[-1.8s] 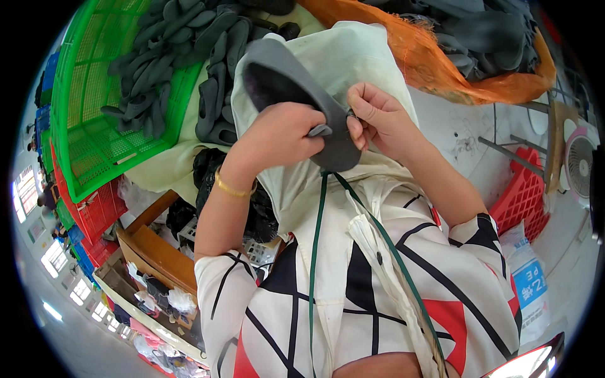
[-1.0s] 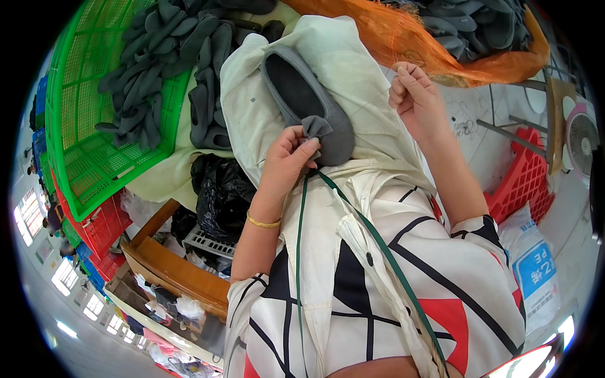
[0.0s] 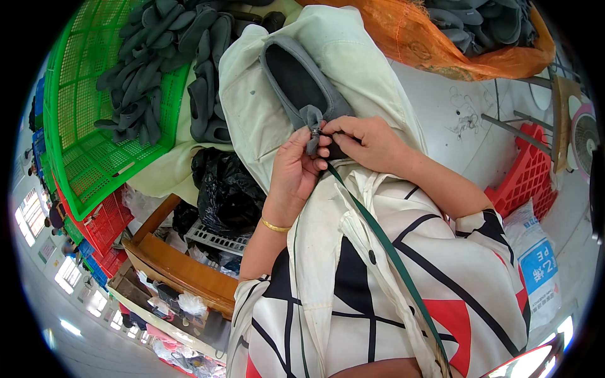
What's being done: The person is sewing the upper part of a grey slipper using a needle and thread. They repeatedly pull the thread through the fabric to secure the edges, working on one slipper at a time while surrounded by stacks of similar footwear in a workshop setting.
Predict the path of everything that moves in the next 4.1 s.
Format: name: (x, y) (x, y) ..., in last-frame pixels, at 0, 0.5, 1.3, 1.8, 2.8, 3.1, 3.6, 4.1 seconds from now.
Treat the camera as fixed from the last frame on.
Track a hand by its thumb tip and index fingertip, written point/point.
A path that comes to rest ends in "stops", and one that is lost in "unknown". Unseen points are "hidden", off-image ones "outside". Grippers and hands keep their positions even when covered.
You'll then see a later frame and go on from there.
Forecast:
grey slipper: (304, 93) (305, 94) (303, 91) (304, 90) (303, 92) (304, 91) (303, 92) (299, 106)
grey fabric bow: (313, 129) (332, 128) (336, 120) (336, 123) (338, 124) (341, 126) (332, 136) (320, 140)
left hand: (303, 129)/(318, 125) (325, 138)/(329, 131) (326, 128)/(327, 124) (334, 132)/(331, 126) (339, 130)/(333, 127) (340, 136)/(336, 130) (332, 142)/(325, 133) (324, 144)/(317, 134)
right hand: (338, 138)/(329, 132) (342, 140)/(337, 140) (348, 139)/(343, 136) (351, 138)/(339, 134) (347, 135)/(341, 125) (341, 129)/(336, 116) (336, 112)/(328, 108) (327, 138)/(330, 133)

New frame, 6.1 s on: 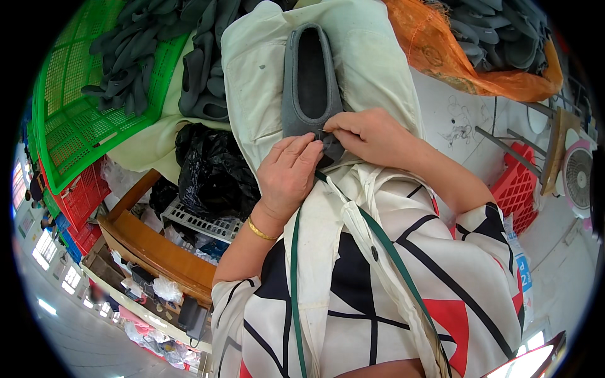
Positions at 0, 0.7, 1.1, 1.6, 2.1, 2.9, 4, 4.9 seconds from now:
grey slipper: (312, 93) (308, 90) (309, 78) (313, 94) (311, 93) (312, 92) (310, 87) (310, 79)
grey fabric bow: (323, 141) (325, 145) (328, 149) (327, 142) (319, 142) (318, 141) (314, 151) hidden
sewing needle with thread: (321, 130) hidden hidden (324, 60) (321, 134) (321, 139) hidden hidden
right hand: (340, 133)/(332, 130) (315, 127)/(317, 119) (301, 116)/(305, 114) (336, 66)/(331, 73) (336, 138)/(342, 137) (342, 148)/(342, 145) (316, 133)/(325, 126) (306, 136)/(315, 133)

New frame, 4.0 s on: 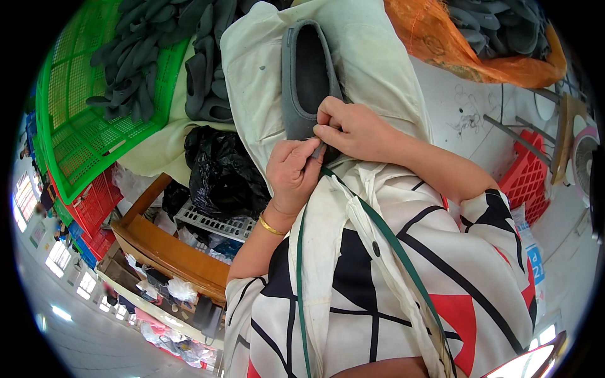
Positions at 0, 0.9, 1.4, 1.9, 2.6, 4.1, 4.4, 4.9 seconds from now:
grey slipper: (310, 85) (309, 77) (309, 63) (309, 63) (306, 59) (269, 114) (277, 102) (274, 104)
grey fabric bow: (320, 148) hidden hidden (327, 143) hidden (240, 94) (250, 78) (252, 83)
left hand: (320, 151)/(317, 142) (317, 147)/(317, 139) (320, 149)/(320, 142) (313, 146)/(314, 135) (312, 142)/(313, 132) (220, 80)/(225, 67) (234, 70)/(226, 70) (253, 93)/(238, 88)
right hand: (319, 130)/(328, 123) (309, 134)/(317, 131) (282, 116)/(288, 112) (286, 101)/(296, 112) (269, 106)/(274, 115) (309, 71)/(309, 76) (315, 60)/(313, 57) (261, 83)/(251, 71)

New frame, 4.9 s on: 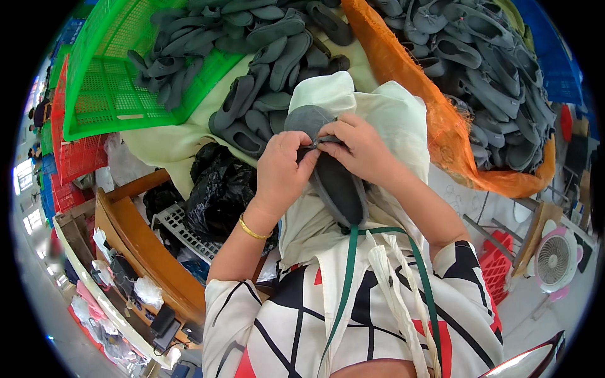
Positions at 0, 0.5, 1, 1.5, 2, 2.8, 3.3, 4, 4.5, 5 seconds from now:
grey fabric bow: (317, 143) (325, 147) (328, 148) (327, 142) (323, 135) (329, 142) (330, 138) (332, 135) (313, 130) (308, 133)
sewing needle with thread: hidden hidden hidden hidden (358, 139) (368, 164) (368, 169) (357, 180) (348, 179) hidden
left hand: (316, 152)/(307, 142) (321, 156)/(315, 150) (323, 156)/(317, 151) (320, 148)/(313, 147) (314, 133)/(311, 141) (322, 151)/(315, 146) (323, 144)/(316, 141) (331, 140)/(312, 137) (322, 130)/(304, 138) (316, 138)/(302, 137)
right hand: (327, 148)/(325, 135) (334, 152)/(332, 139) (337, 154)/(333, 140) (341, 150)/(346, 138) (360, 148)/(374, 149) (366, 178)/(380, 186) (362, 179)/(377, 187) (355, 193)/(371, 202) (350, 191)/(366, 197) (378, 182)/(383, 180)

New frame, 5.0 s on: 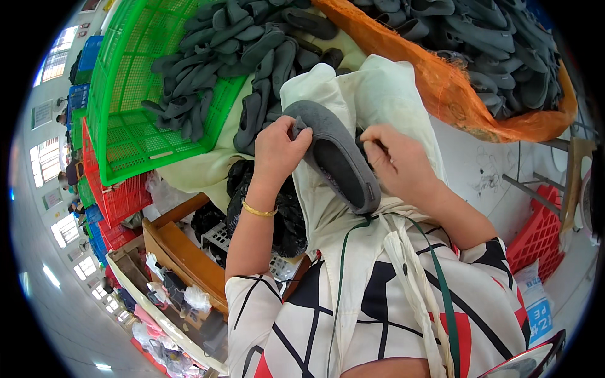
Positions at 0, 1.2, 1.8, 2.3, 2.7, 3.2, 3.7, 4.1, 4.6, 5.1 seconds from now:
sewing needle with thread: hidden (313, 140) (311, 137) (310, 135) (310, 135) (305, 126) hidden hidden hidden (349, 142)
left hand: (306, 130)/(295, 132) (302, 133)/(302, 136) (301, 131)/(303, 134) (301, 130)/(304, 134) (300, 129)/(304, 134) (302, 129)/(305, 131) (306, 128)/(308, 133) (307, 129)/(308, 134) (311, 143)/(312, 125) (315, 139)/(312, 120)
right hand: (363, 152)/(368, 149) (328, 146)/(326, 145) (325, 142)/(326, 137) (328, 140)/(327, 136) (324, 139)/(325, 135) (313, 126)/(317, 123) (302, 106)/(307, 106) (349, 78)/(345, 89) (357, 110)/(360, 103) (356, 151)/(377, 152)

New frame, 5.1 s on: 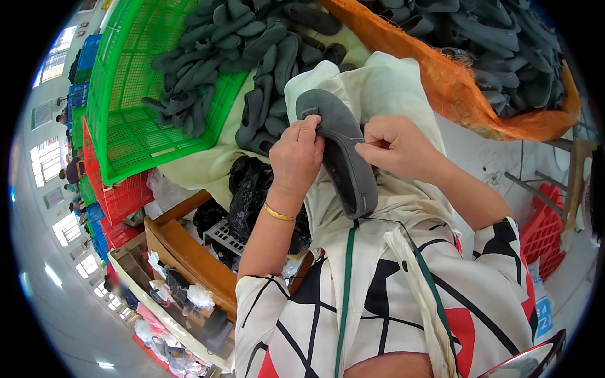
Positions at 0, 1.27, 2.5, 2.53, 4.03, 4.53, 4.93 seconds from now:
grey slipper: (340, 151) (359, 196) (357, 195) (357, 195) (367, 192) (365, 196) (356, 197)
grey fabric bow: (312, 116) (376, 156) (373, 153) (372, 153) (382, 155) (372, 155) (372, 155)
left hand: (320, 135)/(317, 117) (372, 168)/(380, 153) (368, 161)/(367, 161) (369, 161)/(368, 162) (383, 167)/(365, 170) (371, 175)/(368, 172) (368, 162)/(370, 160)
right hand: (362, 149)/(383, 149) (408, 157)/(403, 152) (383, 165)/(383, 162) (381, 166)/(380, 163) (398, 231)/(398, 227) (384, 165)/(385, 163) (377, 169)/(376, 165)

